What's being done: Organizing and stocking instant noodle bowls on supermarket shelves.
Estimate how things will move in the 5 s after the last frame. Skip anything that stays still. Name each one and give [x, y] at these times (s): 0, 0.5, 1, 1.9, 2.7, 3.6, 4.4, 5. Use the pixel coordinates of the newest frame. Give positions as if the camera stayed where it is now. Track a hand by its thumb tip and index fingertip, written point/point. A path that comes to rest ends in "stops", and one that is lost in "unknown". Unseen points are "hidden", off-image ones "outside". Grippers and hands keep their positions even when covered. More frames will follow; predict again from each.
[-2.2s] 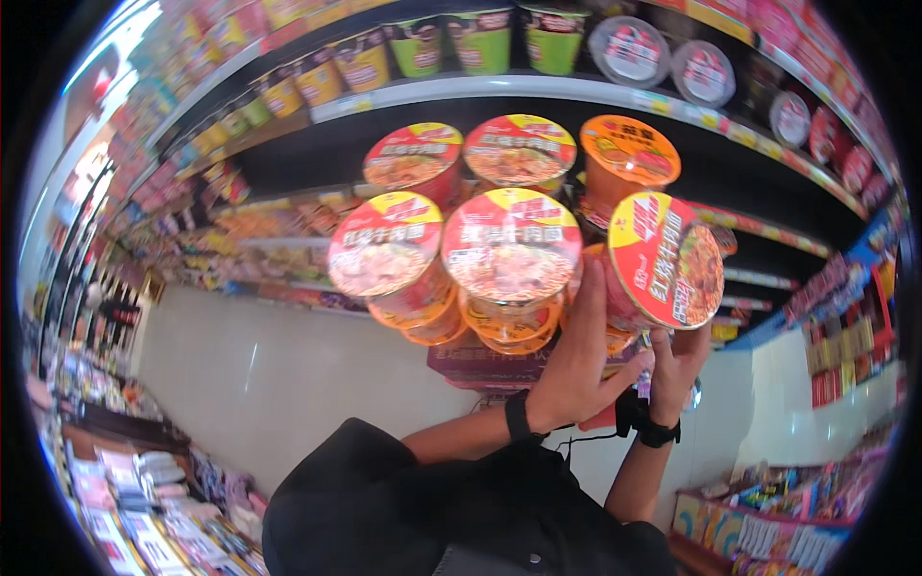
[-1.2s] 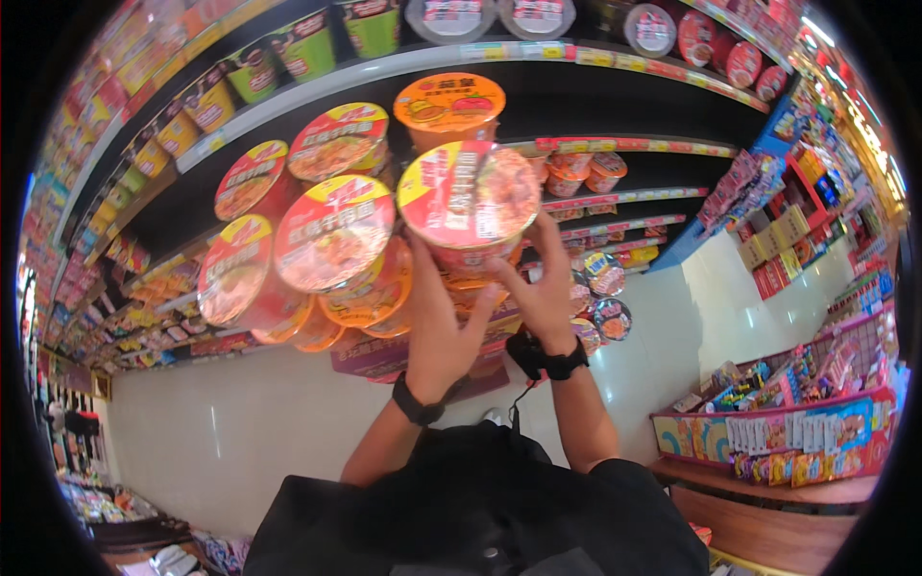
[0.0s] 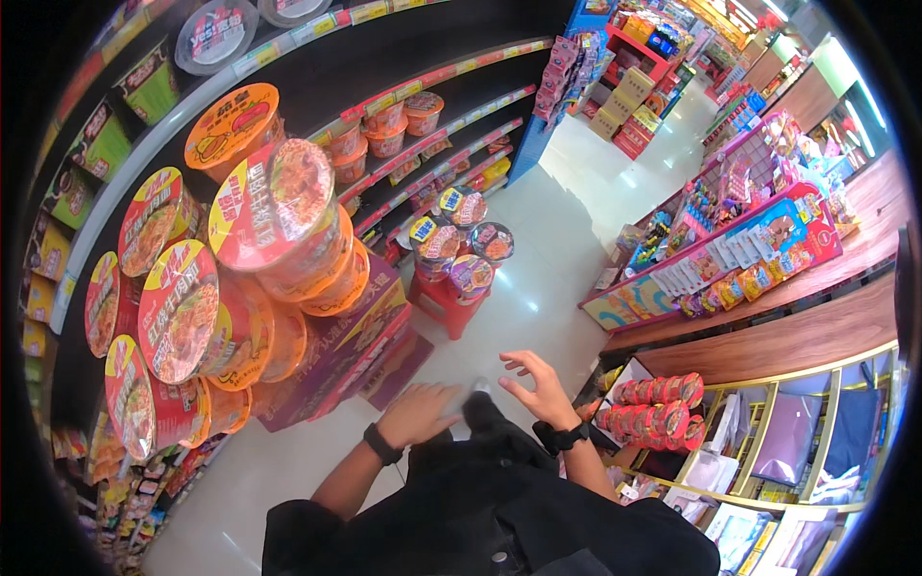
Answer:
red braised beef noodle bowl: hidden hidden hidden hidden hidden [66, 449] [75, 451] [150, 498]
left hand: [459, 417]/[456, 386] [518, 422]/[501, 397] [444, 465]/[422, 443] [265, 526]/[240, 517] [156, 480]/[145, 465] [77, 449]/[66, 450] [104, 463]/[87, 455] [166, 509]/[154, 462]
right hand: [502, 382]/[505, 357] [505, 368]/[500, 350] [423, 454]/[407, 438] [269, 524]/[274, 521] [167, 471]/[168, 468] [78, 449]/[68, 417] [85, 466]/[74, 439] [181, 515]/[183, 507]

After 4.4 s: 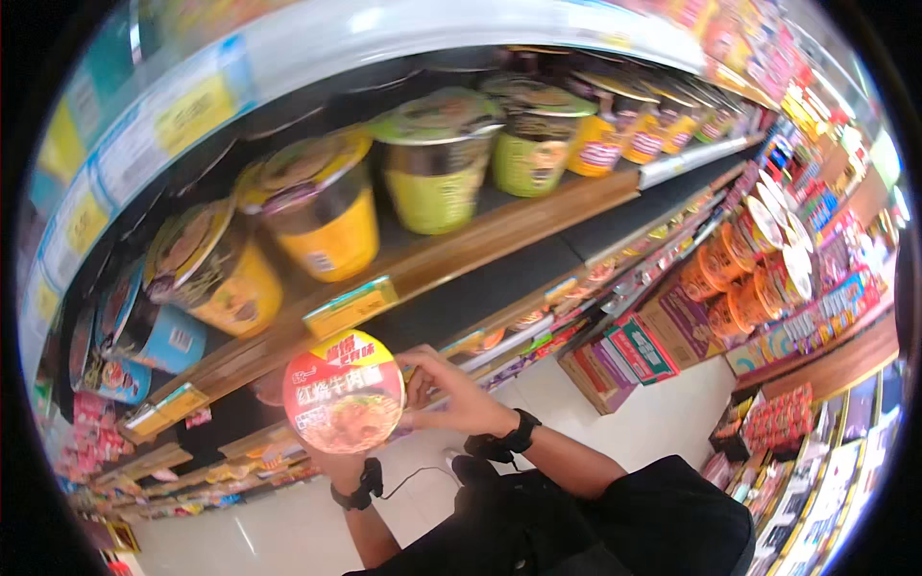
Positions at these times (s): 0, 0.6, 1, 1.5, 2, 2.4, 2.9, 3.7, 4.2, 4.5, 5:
red braised beef noodle bowl: [344, 393] [655, 425] [737, 461] [765, 439] [791, 390] [792, 367] [800, 352] [809, 358] [811, 391] [811, 400] [810, 405]
left hand: [368, 427]/[295, 407] [610, 460]/[601, 400] [703, 478]/[715, 436] [741, 452]/[749, 423] [770, 405]/[773, 380] [771, 383]/[775, 357] [785, 365]/[787, 345] [796, 360]/[793, 354] [800, 390]/[797, 386] [800, 401]/[796, 396] [799, 407]/[797, 399]
right hand: [406, 423]/[390, 364] [664, 443]/[664, 434] [719, 484]/[720, 478] [749, 464]/[749, 464] [783, 419]/[781, 418] [787, 391]/[781, 389] [793, 372]/[788, 369] [803, 371]/[798, 376] [806, 404]/[802, 408] [807, 411]/[802, 416] [805, 415]/[800, 420]

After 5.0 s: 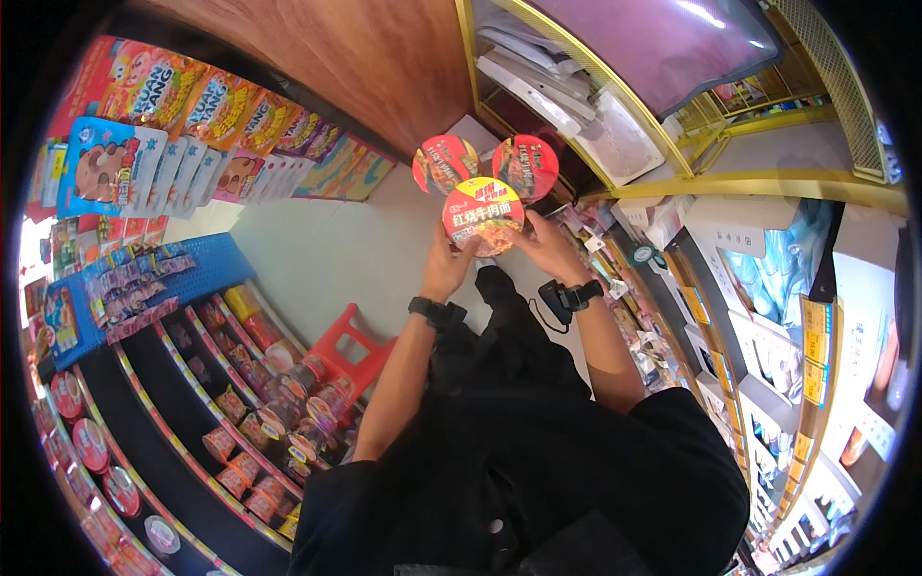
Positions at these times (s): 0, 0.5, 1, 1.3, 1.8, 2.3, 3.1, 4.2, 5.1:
red braised beef noodle bowl: [483, 216] [481, 219] [477, 223] [483, 207] [490, 206] [465, 221] [325, 388] [329, 402] [301, 391]
left hand: [478, 238]/[453, 214] [473, 244]/[438, 228] [439, 313]/[407, 301] [437, 368]/[421, 359] [471, 272]/[454, 259] [468, 269]/[449, 244] [337, 407]/[342, 403] [346, 407]/[358, 409] [537, 393]/[536, 385]
right hand: [507, 230]/[513, 216] [513, 235]/[521, 206] [510, 219]/[520, 174] [517, 210]/[534, 165] [515, 189]/[525, 165] [496, 195]/[501, 183] [322, 381]/[309, 372] [326, 388]/[319, 389] [404, 385]/[397, 370]

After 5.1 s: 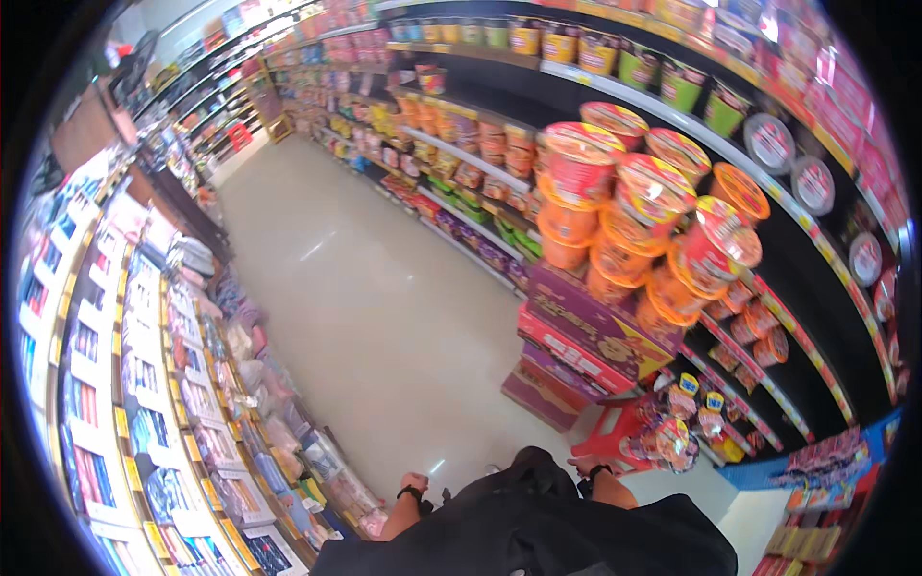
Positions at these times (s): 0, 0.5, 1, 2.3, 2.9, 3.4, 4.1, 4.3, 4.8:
red braised beef noodle bowl: [432, 81] [432, 81] [432, 81] [432, 81] [424, 88] [422, 85] [404, 110] [372, 148] [315, 231]
left hand: [427, 474]/[430, 480] [412, 438]/[414, 443] [351, 370]/[353, 376] [389, 158]/[395, 162] [411, 96]/[415, 89] [413, 98]/[423, 93] [408, 118]/[427, 112] [386, 158]/[410, 156] [331, 222]/[354, 245]
right hand: [566, 462]/[573, 473] [503, 425]/[521, 428] [390, 310]/[405, 311] [431, 133]/[434, 135] [425, 102]/[449, 99] [418, 93]/[442, 89] [389, 123]/[417, 126] [346, 160]/[374, 171] [302, 242]/[312, 274]

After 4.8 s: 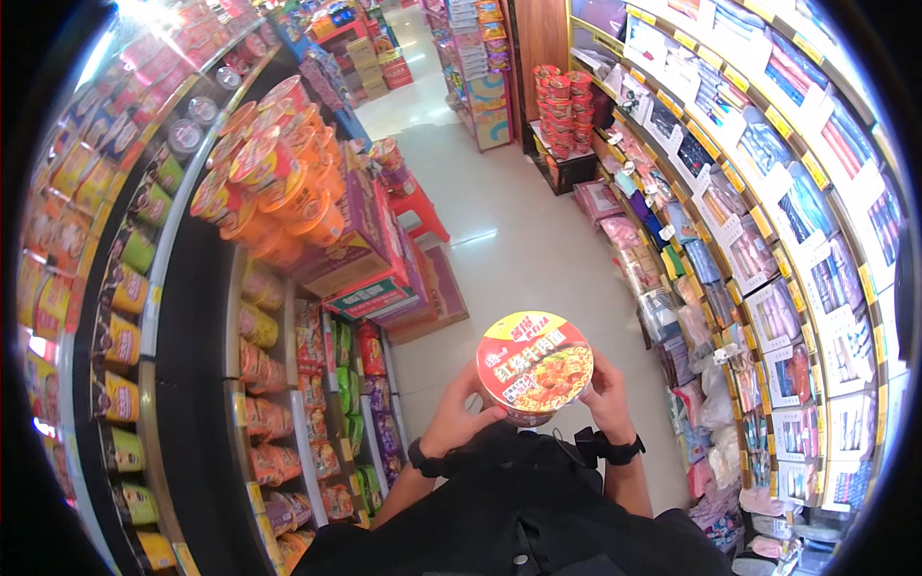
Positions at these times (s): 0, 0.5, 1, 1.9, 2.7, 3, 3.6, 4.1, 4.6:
red braised beef noodle bowl: [534, 363] [504, 183] [503, 127] [447, 86] [368, 137] [344, 163] stops
left hand: [508, 411]/[491, 357] [488, 235]/[478, 201] [494, 165]/[482, 145] [453, 104]/[434, 104] [380, 156]/[369, 162] [356, 177]/[349, 190] [363, 180]/[356, 194] [365, 176]/[357, 194] [441, 195]/[445, 210]
right hand: [569, 393]/[570, 344] [548, 210]/[554, 179] [538, 154]/[540, 142] [469, 98]/[465, 95] [381, 132]/[375, 136] [350, 155]/[347, 164] [362, 167]/[354, 175] [363, 157]/[352, 166] [380, 138]/[370, 144]

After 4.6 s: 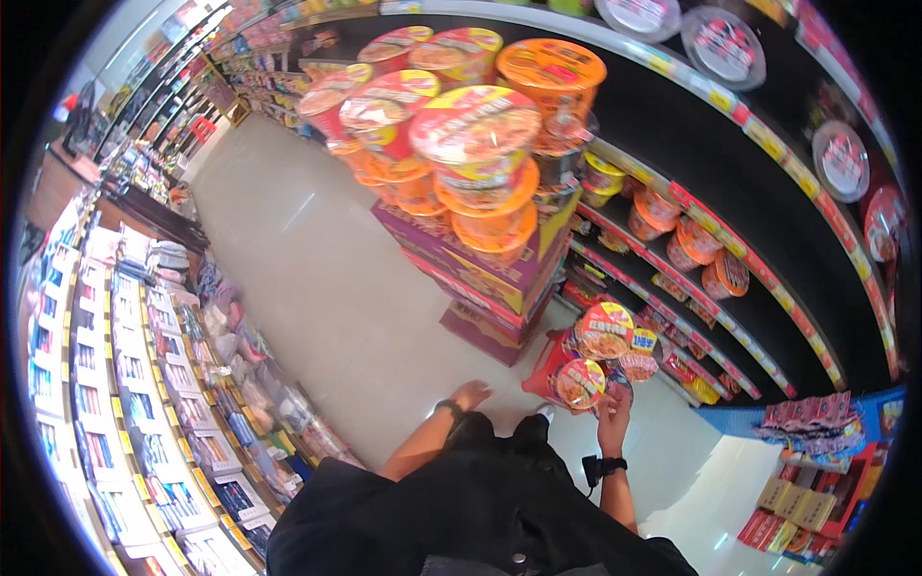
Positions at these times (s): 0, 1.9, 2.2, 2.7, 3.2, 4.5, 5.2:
orange spicy noodle bowl: hidden [321, 33] [321, 33] [321, 33] hidden [316, 43] [277, 116]
left hand: [491, 392]/[485, 384] [291, 290]/[296, 295] [278, 223]/[281, 228] [300, 121]/[308, 121] [313, 51]/[317, 50] [312, 52]/[330, 46] [290, 124]/[312, 110]
right hand: [600, 398]/[615, 382] [320, 217]/[327, 217] [326, 158]/[334, 159] [321, 125]/[327, 126] [333, 44]/[337, 45] [306, 64]/[327, 59] [276, 144]/[287, 154]

